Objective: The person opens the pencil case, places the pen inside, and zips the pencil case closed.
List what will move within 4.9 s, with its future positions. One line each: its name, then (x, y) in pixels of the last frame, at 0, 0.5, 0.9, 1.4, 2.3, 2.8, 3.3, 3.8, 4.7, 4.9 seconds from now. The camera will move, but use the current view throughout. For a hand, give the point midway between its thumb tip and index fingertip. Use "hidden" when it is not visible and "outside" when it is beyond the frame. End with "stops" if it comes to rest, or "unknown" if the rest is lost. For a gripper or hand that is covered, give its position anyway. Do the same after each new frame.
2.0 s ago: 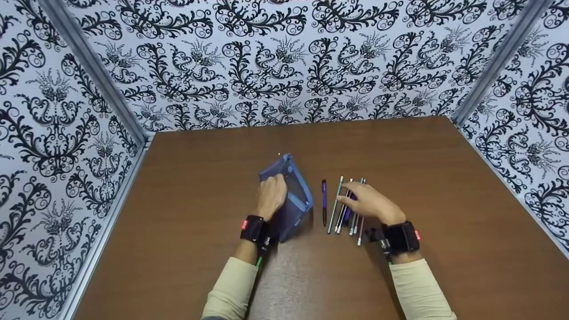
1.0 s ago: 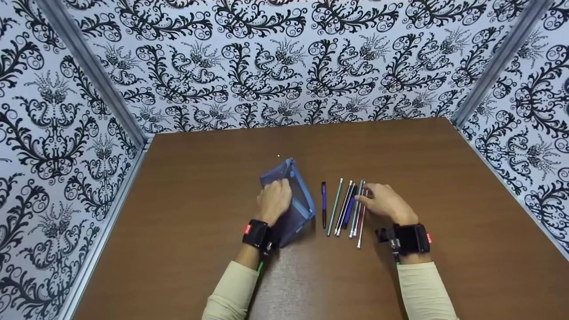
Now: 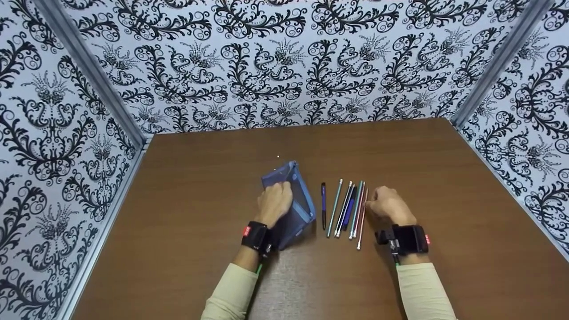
red striped pencil: (363, 219) (364, 219) (366, 217) (368, 209) (361, 193) (358, 187) (355, 184) (353, 181) (351, 176) (351, 176)
right hand: (371, 209) (369, 213) (368, 211) (369, 202) (362, 187) (360, 182) (359, 178) (357, 176) (357, 172) (356, 171)

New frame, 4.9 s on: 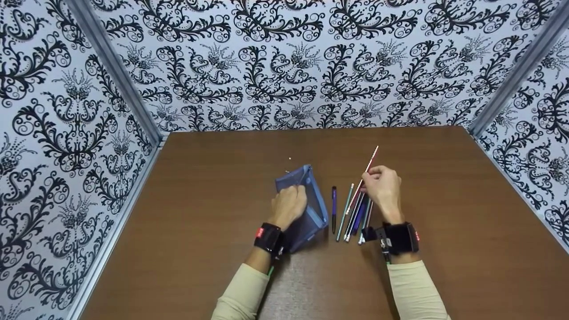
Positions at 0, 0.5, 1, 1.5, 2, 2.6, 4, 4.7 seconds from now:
red striped pencil: (363, 180) (357, 179) (348, 179) (338, 185) (329, 194) (323, 197) hidden hidden
right hand: (368, 176) (362, 175) (354, 177) (342, 185) (334, 191) (326, 195) (321, 197) (348, 193)

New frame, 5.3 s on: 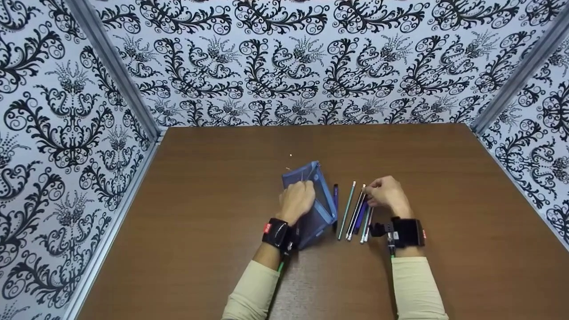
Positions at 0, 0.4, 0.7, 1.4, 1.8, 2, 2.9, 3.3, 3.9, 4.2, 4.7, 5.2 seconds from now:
red striped pencil: (371, 214) (371, 214) (371, 214) (371, 214) (372, 213) (372, 213) (373, 213) (377, 209) (380, 203) (380, 198) stops
right hand: (367, 193) (374, 195) (377, 199) (379, 204) (377, 205) (376, 204) (377, 205) (382, 197) (382, 193) (384, 190) stops

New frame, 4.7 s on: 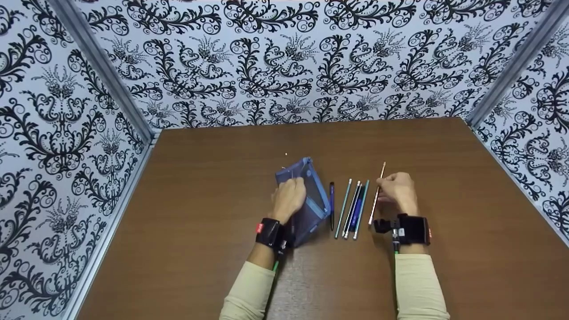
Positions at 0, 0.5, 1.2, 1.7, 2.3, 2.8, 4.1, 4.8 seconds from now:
red striped pencil: (377, 193) (378, 192) (378, 187) (378, 180) (376, 174) (375, 171) (368, 168) (358, 169)
right hand: (381, 185) (382, 184) (383, 179) (385, 175) (383, 168) (382, 166) (376, 163) (365, 164)

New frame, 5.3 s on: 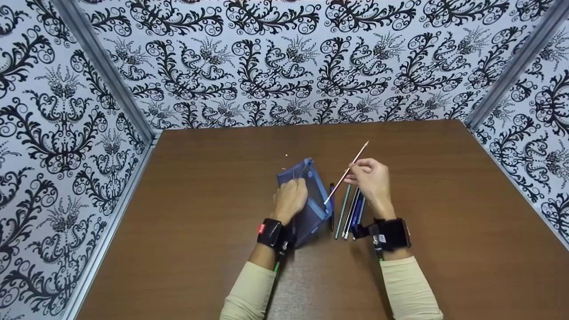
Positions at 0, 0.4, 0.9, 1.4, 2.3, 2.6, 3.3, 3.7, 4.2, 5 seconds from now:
red striped pencil: (347, 172) (336, 176) (329, 179) (324, 187) (316, 194) (315, 196) (314, 198) (313, 199) hidden hidden
right hand: (354, 168) (341, 172) (333, 178) (328, 183) (319, 188) (318, 189) (317, 191) (317, 192) (317, 193) (337, 187)

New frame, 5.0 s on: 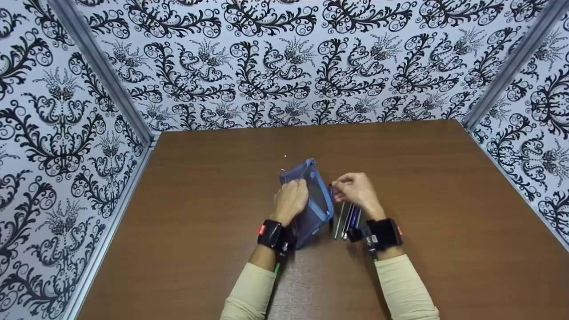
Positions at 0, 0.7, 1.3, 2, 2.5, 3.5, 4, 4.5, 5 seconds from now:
right hand: (336, 187) (361, 193) (365, 198) (372, 201) (367, 201) stops

